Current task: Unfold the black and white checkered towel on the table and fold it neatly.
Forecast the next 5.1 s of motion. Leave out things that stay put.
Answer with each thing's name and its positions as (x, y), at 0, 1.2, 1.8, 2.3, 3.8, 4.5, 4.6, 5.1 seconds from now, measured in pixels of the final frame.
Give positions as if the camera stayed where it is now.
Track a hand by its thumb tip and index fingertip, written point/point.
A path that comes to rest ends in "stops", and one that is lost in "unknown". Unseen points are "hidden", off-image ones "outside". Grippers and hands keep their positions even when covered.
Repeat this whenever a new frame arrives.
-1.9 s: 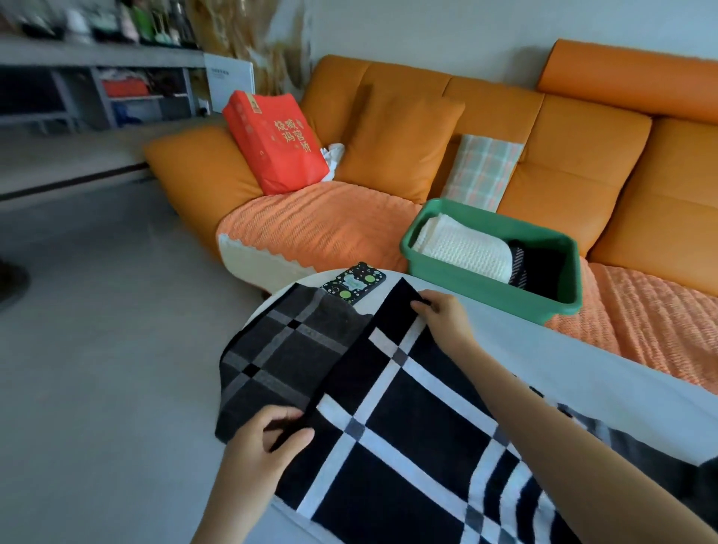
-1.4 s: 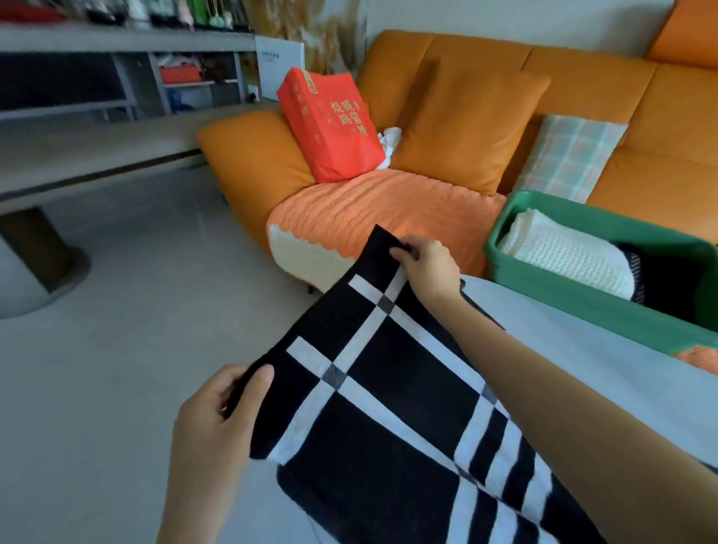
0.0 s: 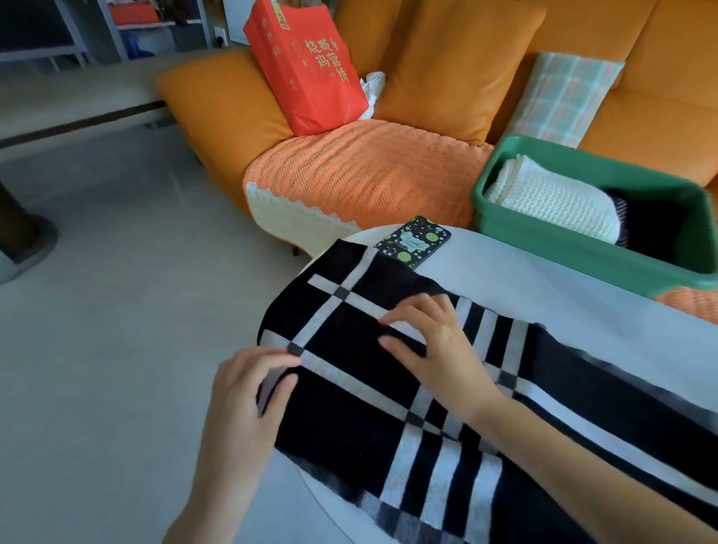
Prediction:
black and white checkered towel: (471, 415) (634, 527) (604, 497) (635, 522) (636, 523) outside outside (574, 494)
left hand: (302, 374)/(302, 362) (408, 535)/(385, 514) outside outside outside outside outside (554, 454)/(503, 398)
right hand: (381, 340)/(380, 323) outside outside outside outside outside outside (669, 411)/(678, 407)

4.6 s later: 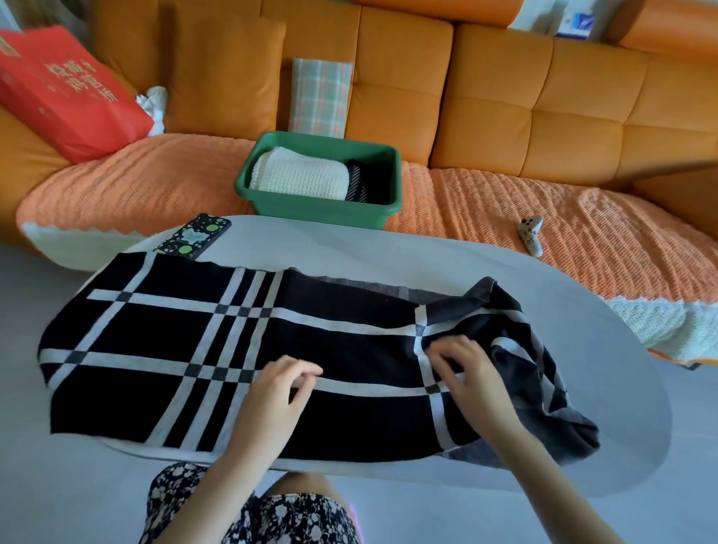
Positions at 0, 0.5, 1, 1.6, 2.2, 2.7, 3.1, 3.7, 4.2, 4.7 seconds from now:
black and white checkered towel: (325, 361) (322, 364) (310, 363) (306, 362) (304, 359) (305, 362) (305, 361) (311, 362) (317, 352) (290, 349)
left hand: (319, 378)/(322, 372) (284, 341)/(264, 323) (286, 341)/(266, 325) (280, 282)/(280, 261) (286, 293)/(281, 275) (292, 293)/(285, 272) (289, 277)/(292, 270) (282, 282)/(284, 274) (340, 337)/(336, 327) (337, 347)/(334, 322)
right hand: (431, 355)/(427, 358) (375, 294)/(382, 289) (392, 277)/(387, 279) (398, 281)/(402, 283) (377, 277)/(384, 287) (392, 273)/(398, 282) (378, 291)/(384, 288) (383, 279)/(386, 277) (527, 340)/(560, 335) (456, 304)/(460, 317)

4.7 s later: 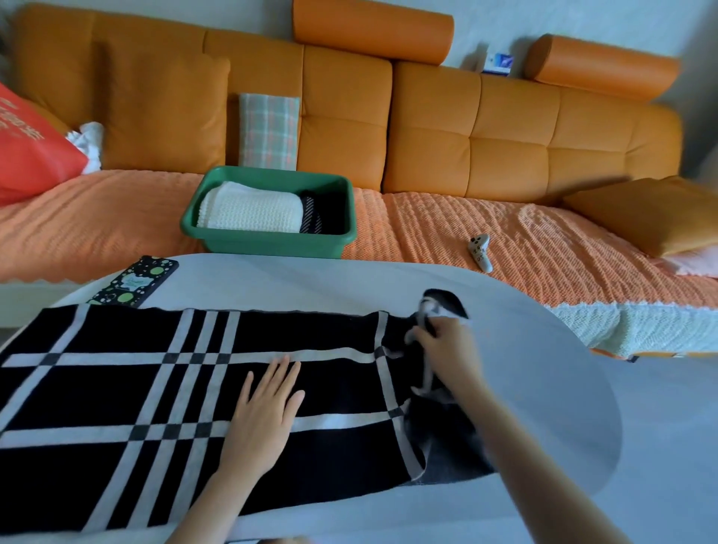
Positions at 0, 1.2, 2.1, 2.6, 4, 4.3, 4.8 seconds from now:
black and white checkered towel: (247, 398) (232, 404) (285, 406) (307, 406) (339, 409) stops
left hand: (299, 389)/(295, 361) (273, 384)/(258, 367) (319, 399)/(306, 367) (407, 425)/(391, 398) (469, 502)/(469, 492) (485, 502)/(475, 502) (403, 401)/(396, 368)
right hand: (415, 331)/(420, 345) (458, 388)/(456, 395) (559, 385)/(550, 376) (517, 409)/(518, 385) (638, 499)/(645, 492) (635, 515)/(642, 498) (569, 372)/(567, 376)

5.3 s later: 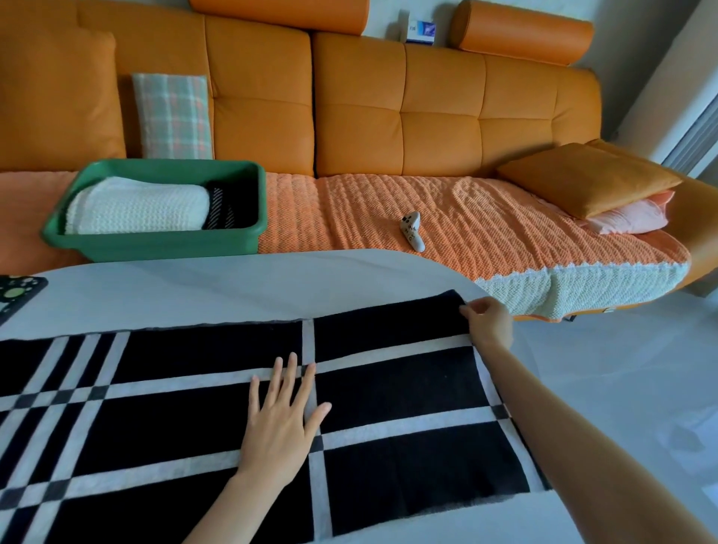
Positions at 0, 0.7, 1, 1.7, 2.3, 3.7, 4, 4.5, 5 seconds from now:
black and white checkered towel: (247, 424) (245, 426) (247, 424) (250, 422) (252, 421) (258, 420) (262, 419) (262, 415) (238, 426)
left hand: (323, 400)/(304, 374) (325, 389)/(304, 375) (313, 343)/(304, 314) (314, 347)/(302, 313) (314, 346)/(302, 312) (313, 347)/(302, 313) (313, 347)/(300, 314) (322, 356)/(304, 334) (345, 451)/(327, 409)
right hand: (464, 308)/(467, 311) (448, 312)/(463, 320) (419, 311)/(425, 296) (422, 337)/(429, 310) (400, 328)/(396, 313) (422, 335)/(428, 309) (460, 342)/(476, 317) (461, 404)/(466, 363) (497, 431)/(534, 399)

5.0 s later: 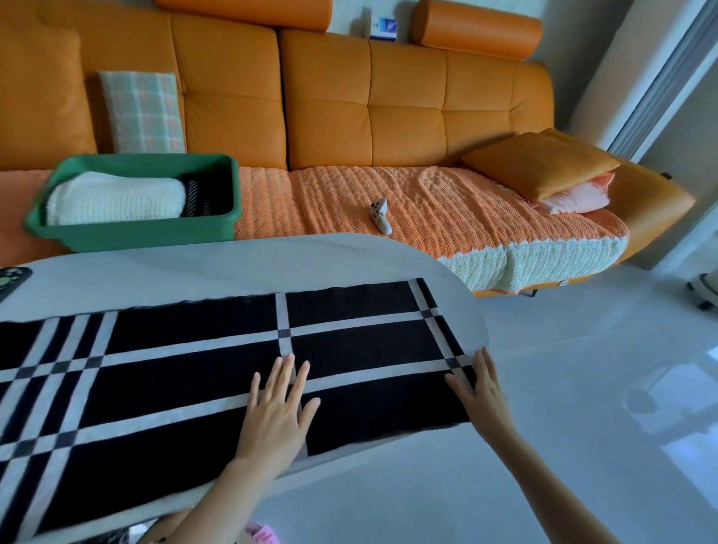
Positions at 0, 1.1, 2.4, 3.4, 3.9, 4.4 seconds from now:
black and white checkered towel: (224, 381) (119, 405) (89, 406) outside outside (51, 409)
left hand: (318, 393)/(303, 366) (253, 385)/(247, 377) (192, 378)/(200, 377) outside outside (9, 440)/(9, 436)
right hand: (449, 374)/(480, 348) (290, 371)/(283, 374) (252, 256)/(251, 252) outside outside outside

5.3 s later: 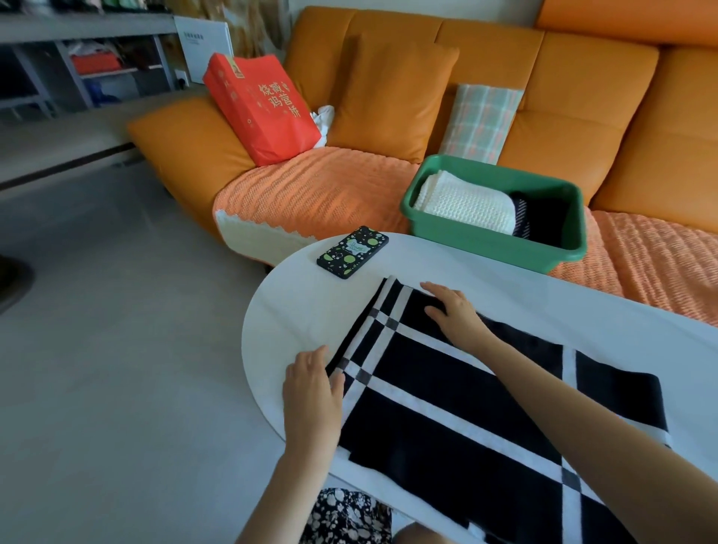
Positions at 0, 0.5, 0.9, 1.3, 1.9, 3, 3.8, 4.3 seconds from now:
black and white checkered towel: (488, 415) (479, 402) (467, 389) (462, 394) (457, 396) (455, 392) (456, 399) (470, 402)
left hand: (340, 365)/(326, 342) (341, 358)/(337, 361) (320, 352)/(316, 356) (337, 361)/(339, 336) (331, 335)/(332, 334) (393, 332)/(373, 298) (477, 391)/(461, 365) (554, 482)/(530, 423)
right hand: (428, 308)/(421, 283) (386, 293)/(384, 290) (374, 288)/(371, 274) (396, 334)/(401, 302) (415, 336)/(420, 306) (545, 386)/(546, 347) (588, 379)/(607, 353) outside/(640, 502)

